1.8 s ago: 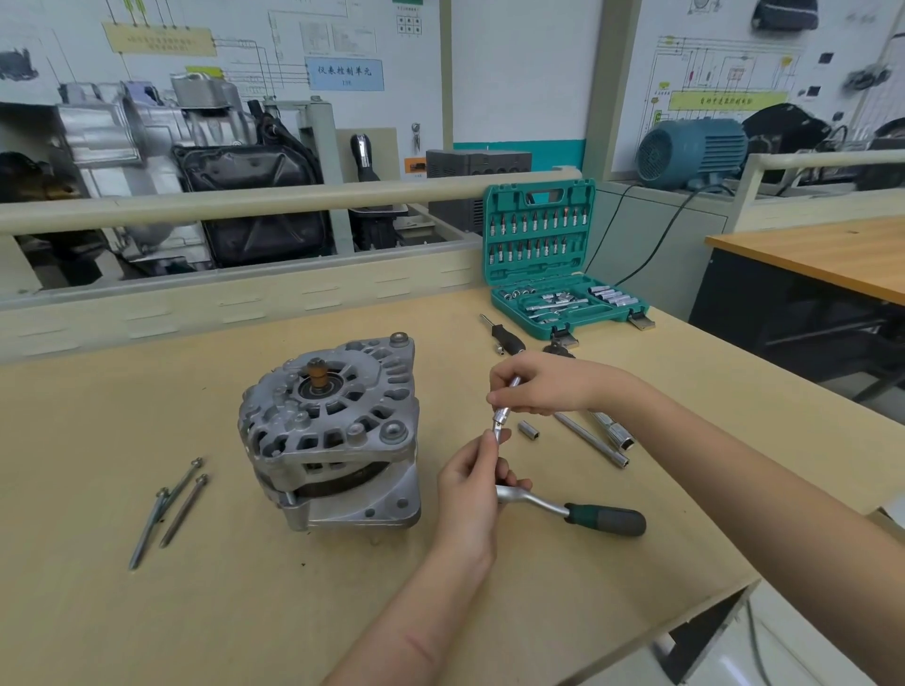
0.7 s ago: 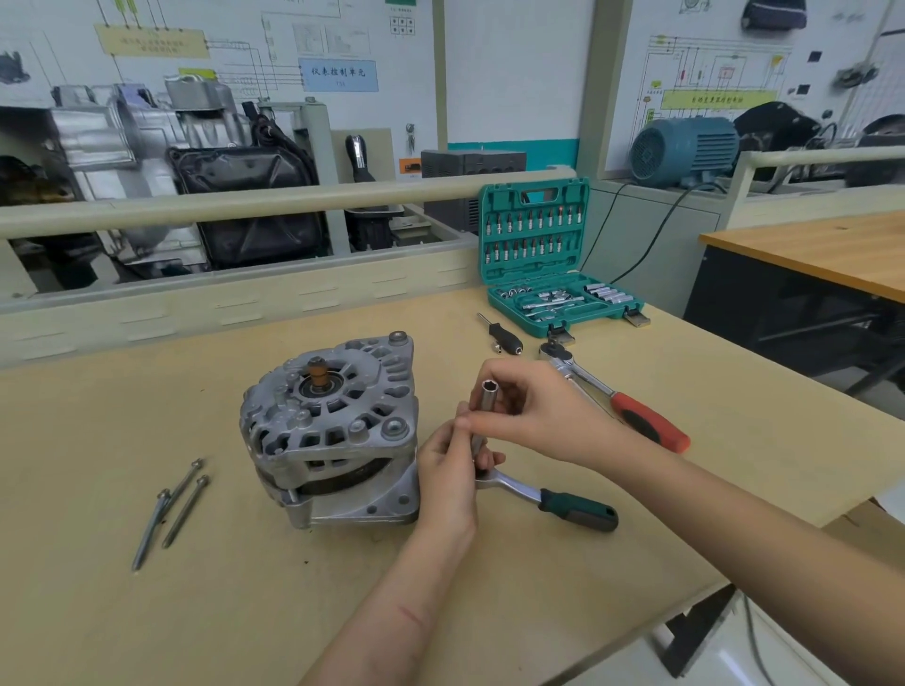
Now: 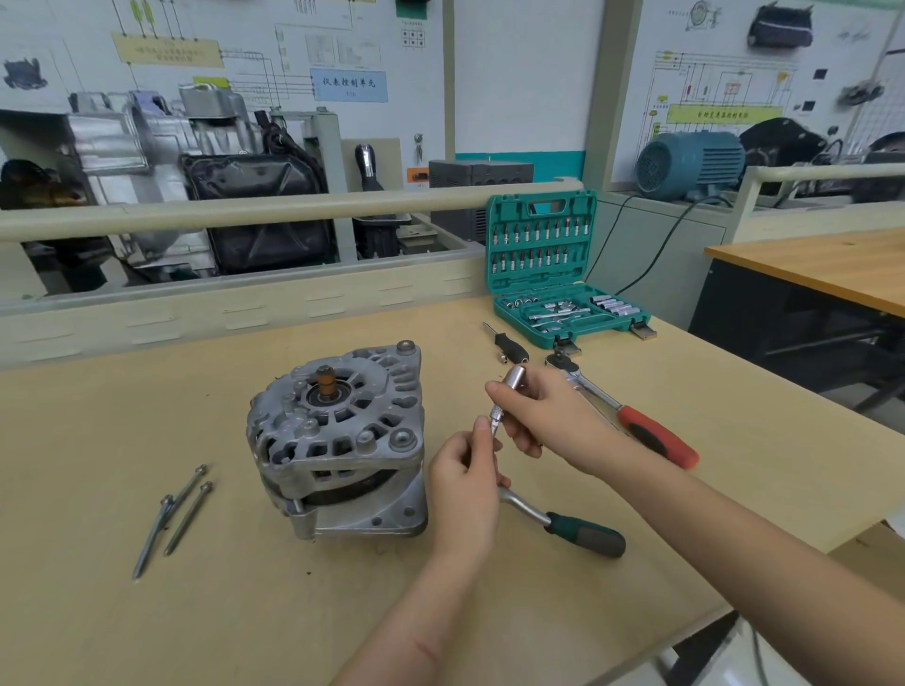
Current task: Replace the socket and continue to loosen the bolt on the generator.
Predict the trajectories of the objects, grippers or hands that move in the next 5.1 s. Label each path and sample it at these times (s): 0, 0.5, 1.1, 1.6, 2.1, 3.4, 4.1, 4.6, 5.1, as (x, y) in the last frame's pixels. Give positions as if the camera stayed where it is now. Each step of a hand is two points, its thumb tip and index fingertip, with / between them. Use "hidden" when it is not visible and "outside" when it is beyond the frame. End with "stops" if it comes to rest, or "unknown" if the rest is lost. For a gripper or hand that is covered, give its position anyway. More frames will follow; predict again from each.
green-handled ratchet wrench: (544, 519) (492, 432) (286, 367) (263, 327) (263, 343) (247, 349) (269, 341) (264, 337) (260, 331)
long chrome socket: (509, 385) (491, 374) (249, 477) (261, 437) (272, 439) (266, 436) (279, 440) stops
left hand: (479, 415)/(498, 453) (471, 405)/(503, 432) (214, 373)/(237, 355) (291, 416)/(299, 385) (292, 413)/(299, 428) (300, 413)/(264, 434) (298, 426)/(304, 423) (294, 423)/(303, 422) (314, 413)/(271, 432)
right hand: (482, 381)/(502, 402) (488, 462)/(490, 438) (266, 380)/(240, 353) (241, 330)/(223, 323) (192, 362)/(270, 362) (215, 378)/(244, 368) (225, 376)/(255, 365) (219, 372)/(263, 361) (200, 375)/(287, 353)

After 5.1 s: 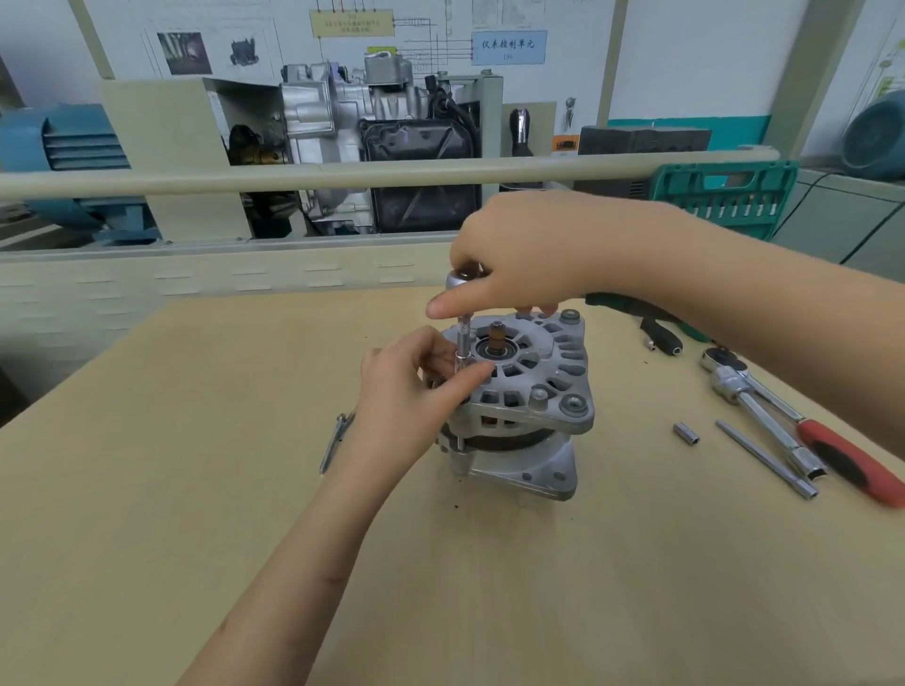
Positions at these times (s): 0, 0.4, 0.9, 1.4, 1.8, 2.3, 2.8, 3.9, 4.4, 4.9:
left hand: (493, 361)/(460, 371) (470, 377)/(469, 373) (477, 371)/(482, 374) (472, 366)/(477, 372) (482, 368)/(453, 377) (476, 360)/(478, 353) (471, 356)/(485, 357) (475, 366)/(480, 360) (476, 364)/(487, 363) (482, 363)/(475, 368)
right hand: (416, 309)/(481, 302) (435, 318)/(431, 312) (446, 319)/(422, 309) (417, 310)/(460, 304) (401, 313)/(472, 296) (421, 293)/(485, 289) (422, 309)/(442, 306) (453, 307)/(406, 282) (437, 311)/(427, 296) (432, 309)/(481, 290)

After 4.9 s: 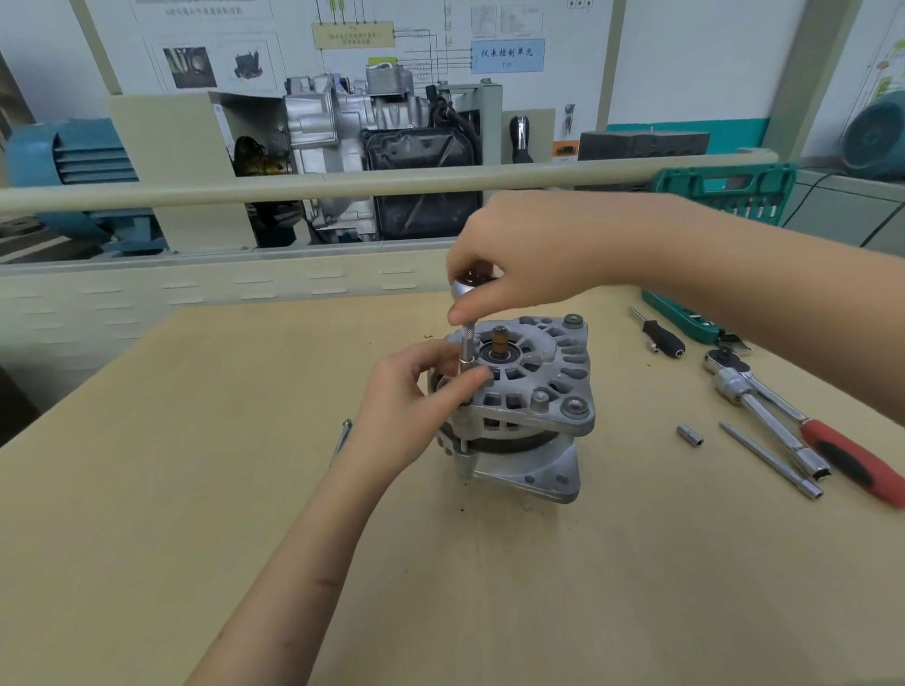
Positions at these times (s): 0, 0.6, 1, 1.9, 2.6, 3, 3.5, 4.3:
green-handled ratchet wrench: (467, 286) (618, 309) outside (900, 527) (859, 466) (855, 426) (677, 390) (460, 331)
long chrome socket: (467, 383) (468, 305) (571, 360) (721, 441) stops
short chrome socket: (689, 434) (689, 434) (689, 434) (683, 420) (712, 384) (694, 399) (504, 367) (463, 381)
left hand: (486, 368)/(479, 372) (486, 287)/(503, 301) (597, 277)/(613, 320) (677, 411)/(670, 410) (701, 388)/(717, 402) (682, 384)/(690, 425) (501, 320)/(527, 367) (469, 392)/(468, 399)
right hand: (436, 316)/(484, 296) (462, 255)/(496, 251) outside (802, 415)/(816, 430) (731, 346)/(775, 368) (681, 352)/(748, 360) (522, 299)/(564, 320) (439, 348)/(458, 340)

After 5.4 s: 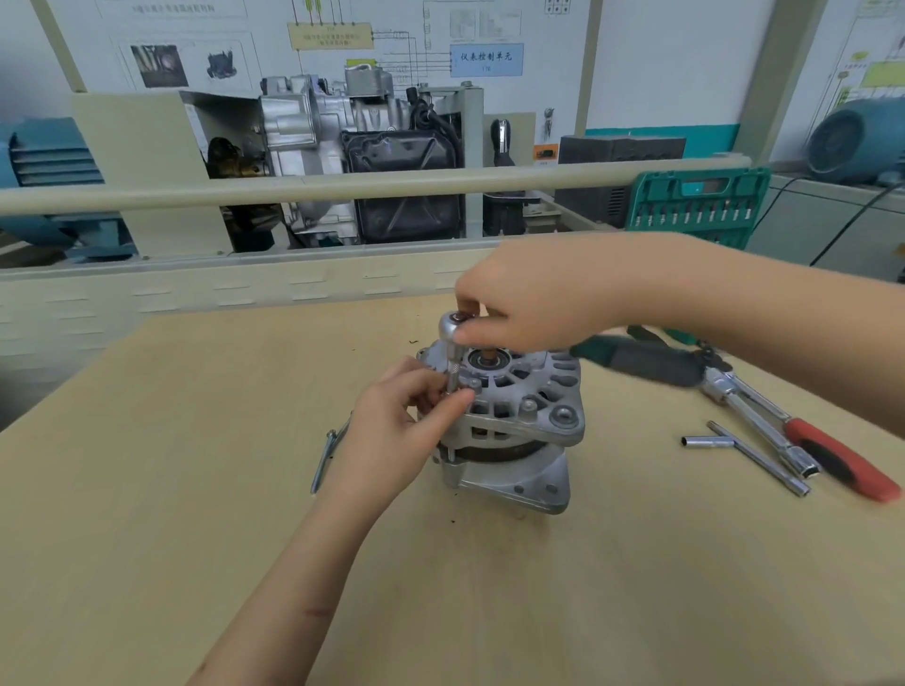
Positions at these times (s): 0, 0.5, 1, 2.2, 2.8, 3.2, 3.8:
green-handled ratchet wrench: (577, 348) (448, 326) (444, 323) (550, 377) (567, 323) (566, 313) (450, 331)
left hand: (467, 393)/(456, 411) (458, 396)/(459, 401) (465, 394)/(450, 407) (466, 391)/(450, 407) (461, 390)/(445, 404) (466, 394)/(470, 394) (471, 395)/(447, 409)
right hand: (434, 326)/(473, 327) (451, 332)/(425, 320) (421, 345)/(460, 323) (411, 348)/(492, 325) (424, 349)/(474, 313) (429, 347)/(477, 320) (445, 354)/(414, 339)

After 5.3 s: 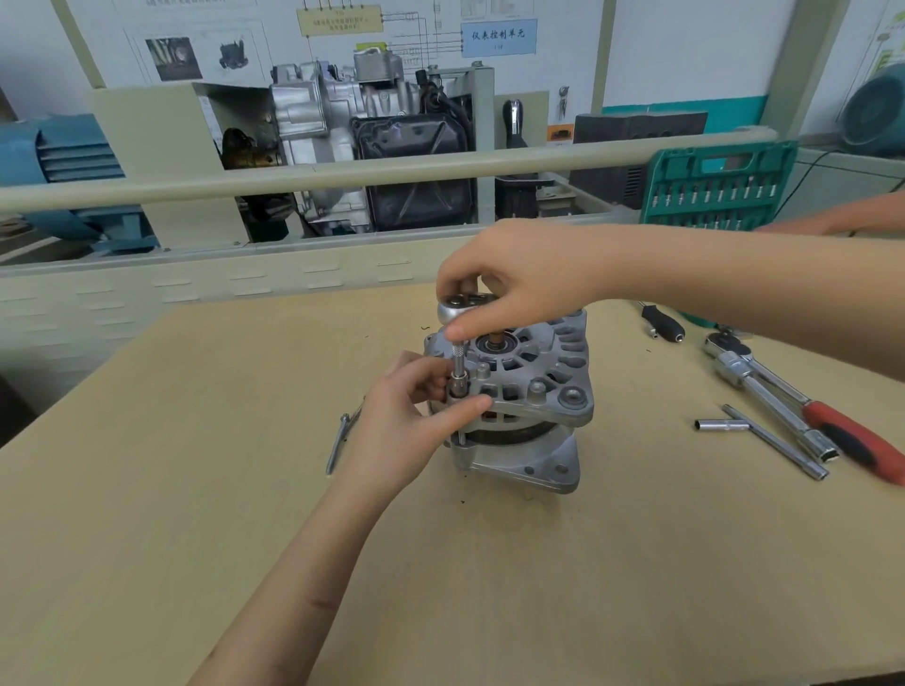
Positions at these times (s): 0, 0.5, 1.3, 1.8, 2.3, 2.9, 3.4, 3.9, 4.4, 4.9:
green-handled ratchet wrench: (460, 307) (452, 310) (541, 272) (443, 323) (441, 325) (457, 299) (566, 302) (454, 300) (438, 297) (553, 312)
short chrome socket: (460, 383) (458, 380) (452, 385) (448, 380) (448, 380) (454, 372) (450, 371) (456, 383) (440, 376) (443, 369)
left hand: (488, 397)/(472, 374) (463, 386)/(472, 370) (500, 381)/(444, 314) (491, 379)/(448, 314) (479, 382)/(483, 365) (459, 379)/(469, 357) (453, 382)/(457, 375) (517, 379)/(500, 320) (478, 379)/(479, 340) (458, 375)/(469, 348)
right hand: (432, 327)/(435, 308) (445, 327)/(411, 317) (415, 319)/(451, 314) (403, 319)/(428, 314) (393, 312)/(426, 318) (457, 324)/(427, 311) (411, 311)/(486, 299) (422, 313)/(467, 310) (403, 296)/(441, 304) (414, 311)/(482, 328)

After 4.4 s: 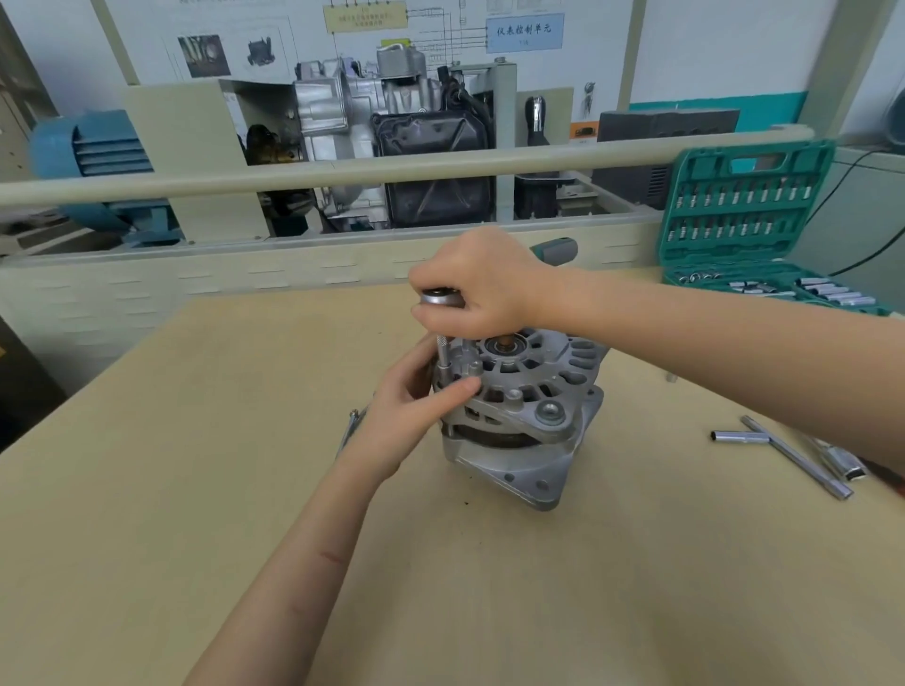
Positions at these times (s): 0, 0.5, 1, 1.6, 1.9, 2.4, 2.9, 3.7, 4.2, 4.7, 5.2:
green-handled ratchet wrench: (444, 297) (561, 315) (445, 299) (418, 296) (426, 304) (461, 299) (452, 298) (437, 301) (441, 292) (436, 297) (443, 302)
left hand: (483, 380)/(486, 341) (463, 376)/(475, 349) (490, 368)/(465, 310) (452, 379)/(460, 333) (444, 376)/(448, 347) (457, 377)/(465, 348) (451, 377)/(459, 346) (451, 371)/(460, 344) (451, 371)/(459, 354) (461, 369)/(461, 372) (469, 372)/(455, 376)
right hand: (409, 295)/(448, 304) (420, 310)/(488, 329) (407, 302)/(448, 305) (402, 321)/(412, 314) (394, 330)/(414, 313) (453, 315)/(435, 309) (435, 327)/(457, 314) (423, 323)/(427, 317) (434, 315)/(409, 304) (410, 320)/(444, 302) (419, 327)/(457, 301)

